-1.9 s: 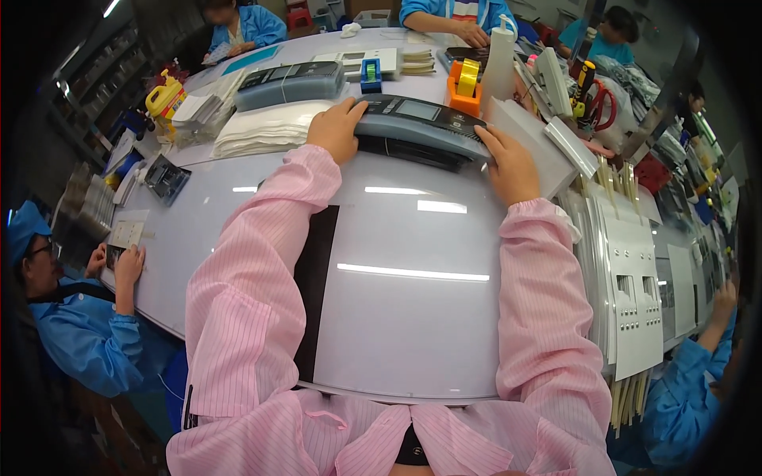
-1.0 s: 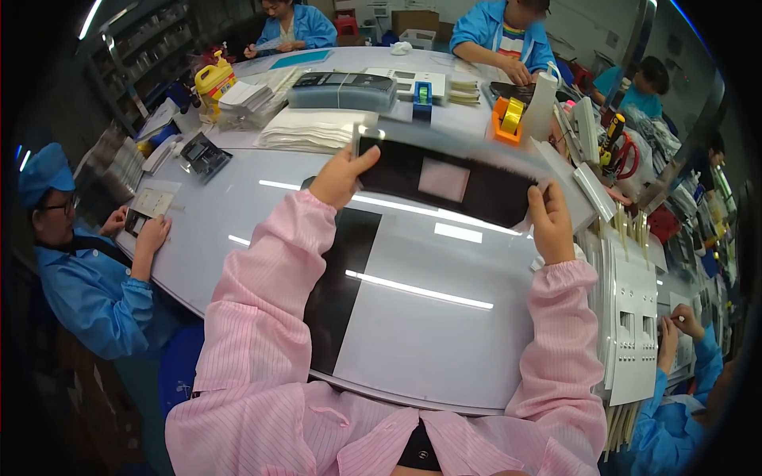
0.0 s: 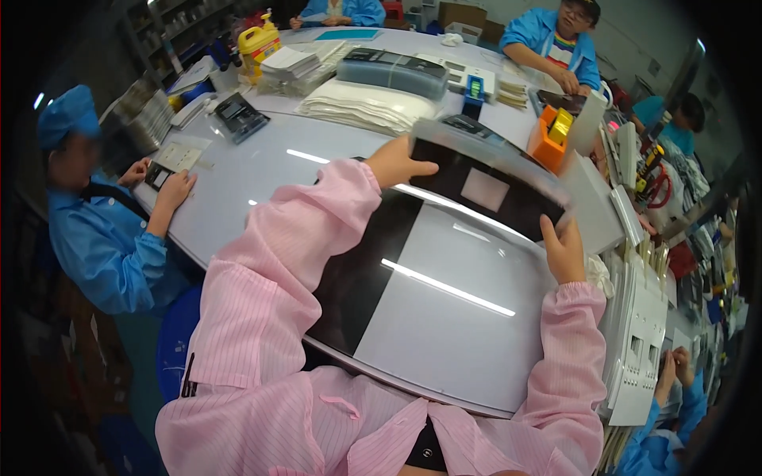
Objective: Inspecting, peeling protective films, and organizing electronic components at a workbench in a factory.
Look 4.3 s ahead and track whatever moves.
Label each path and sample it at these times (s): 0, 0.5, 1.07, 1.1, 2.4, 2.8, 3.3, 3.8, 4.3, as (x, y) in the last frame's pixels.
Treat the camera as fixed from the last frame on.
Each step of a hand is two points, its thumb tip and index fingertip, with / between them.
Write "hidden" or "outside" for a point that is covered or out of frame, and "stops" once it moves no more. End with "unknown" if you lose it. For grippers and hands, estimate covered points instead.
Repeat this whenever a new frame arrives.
stack of black display panels: (488, 182) (504, 152) stops
black panel with display window: hidden hidden (480, 160) (465, 167) (416, 291) stops
left hand: (435, 167)/(432, 145) (469, 121)/(441, 109) (354, 229)/(348, 195) (349, 229)/(342, 195) (406, 354)/(429, 322) stops
right hand: (542, 219)/(552, 209) (567, 177)/(590, 174) (528, 203)/(527, 195) (517, 214)/(516, 204) (403, 264)/(402, 255) (404, 264)/(403, 254) (405, 252)/(403, 246) (406, 261)/(403, 252) (405, 262)/(404, 254)

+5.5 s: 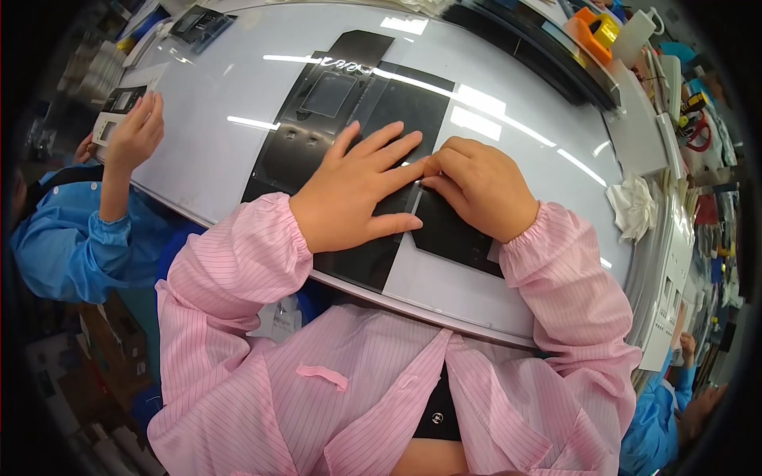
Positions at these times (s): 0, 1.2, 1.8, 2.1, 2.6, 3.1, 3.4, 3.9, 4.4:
black panel with display window: (476, 238) (540, 254) (498, 229) (518, 247) (635, 228) (663, 200) (665, 219) hidden hidden
left hand: (412, 223)/(425, 160) (477, 224)/(509, 179) (175, 288)/(167, 277) (221, 279)/(223, 286) (734, 184)/(721, 141) unknown

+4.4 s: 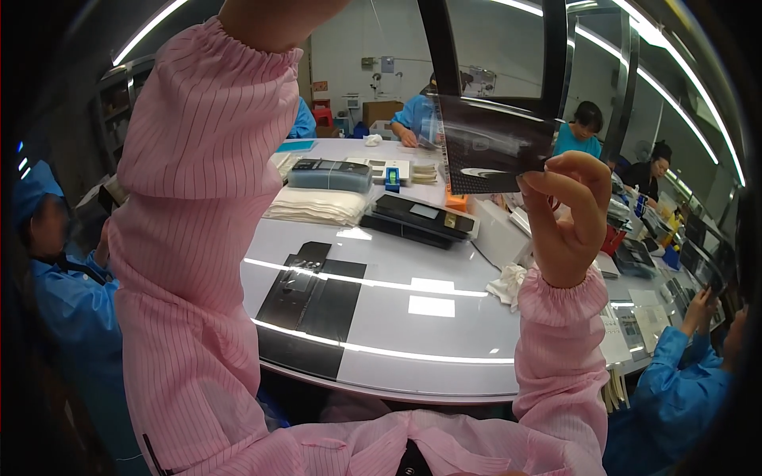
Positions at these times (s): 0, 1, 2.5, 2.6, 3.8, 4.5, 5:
black panel with display window: (494, 65) (411, 327) stops
white film backing sheet: hidden hidden (468, 261) (474, 260) (404, 312) (420, 302) (398, 305)
left hand: outside (389, 345)/(411, 350) (401, 317)/(416, 298) (402, 316)/(418, 296) (408, 308)/(413, 298) (401, 294)/(427, 299) (382, 282)/(401, 287)
right hand: (516, 186)/(527, 176) (511, 233)/(525, 221) (469, 274)/(477, 263) (472, 279)/(481, 272) (424, 288)/(421, 278) (429, 290)/(420, 278) (418, 312)/(407, 304)

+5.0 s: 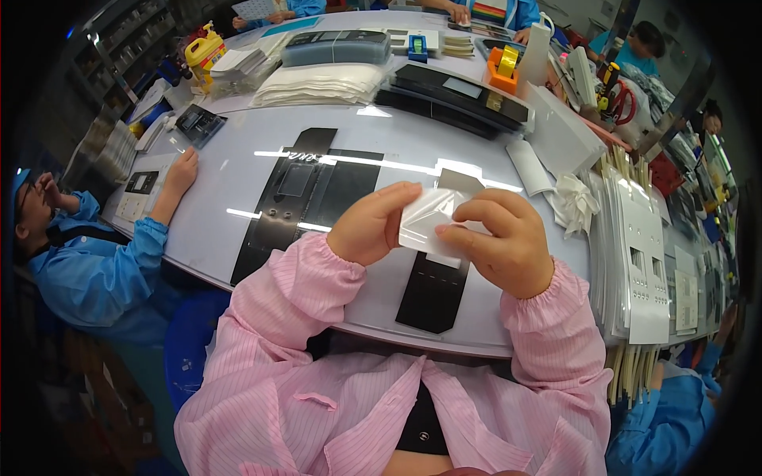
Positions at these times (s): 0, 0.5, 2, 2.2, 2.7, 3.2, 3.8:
black panel with display window: (439, 262) (439, 262) (439, 262) (439, 262) (444, 273) (412, 270) (422, 265)
white film backing sheet: (431, 223) (316, 111) (417, 361) (415, 358) (416, 380) (392, 325) hidden
small clear protective film: (438, 220) (550, 198) (449, 243) (449, 247) (447, 268) (414, 269) (427, 259)
left hand: (410, 185)/(435, 192) (318, 135)/(337, 137) (429, 323)/(419, 322) (423, 328)/(413, 327) (400, 361)/(400, 356) (349, 311)/(342, 303) (236, 354)/(226, 344)
right hand: (459, 238)/(446, 229) (552, 188)/(553, 176) (467, 222)/(467, 201) (468, 235)/(467, 215) (478, 224)/(476, 211) (462, 268)/(454, 228) (467, 262)/(445, 249)

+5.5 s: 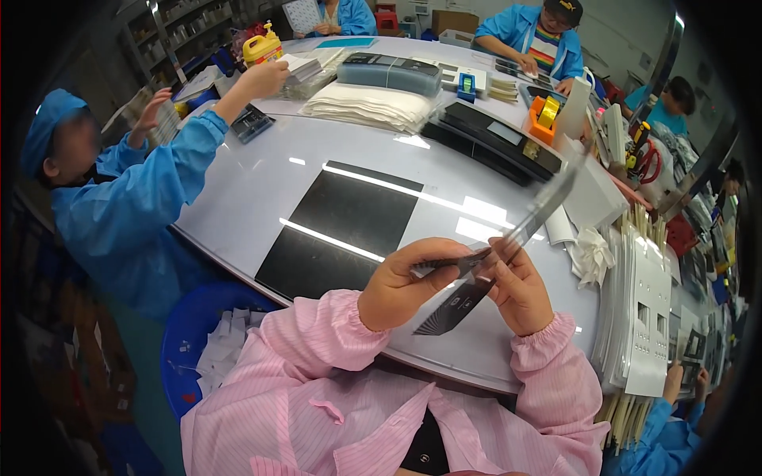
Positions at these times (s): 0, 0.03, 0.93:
black panel with display window: (467, 294) (465, 294) (439, 336)
black panel with display window: (500, 244) (505, 244) (431, 346)
left hand: (449, 277)/(461, 253) (449, 278)/(462, 253) (424, 318)/(447, 282)
right hand: (501, 262)/(492, 246) (504, 263)/(496, 246) (509, 343)/(498, 301)

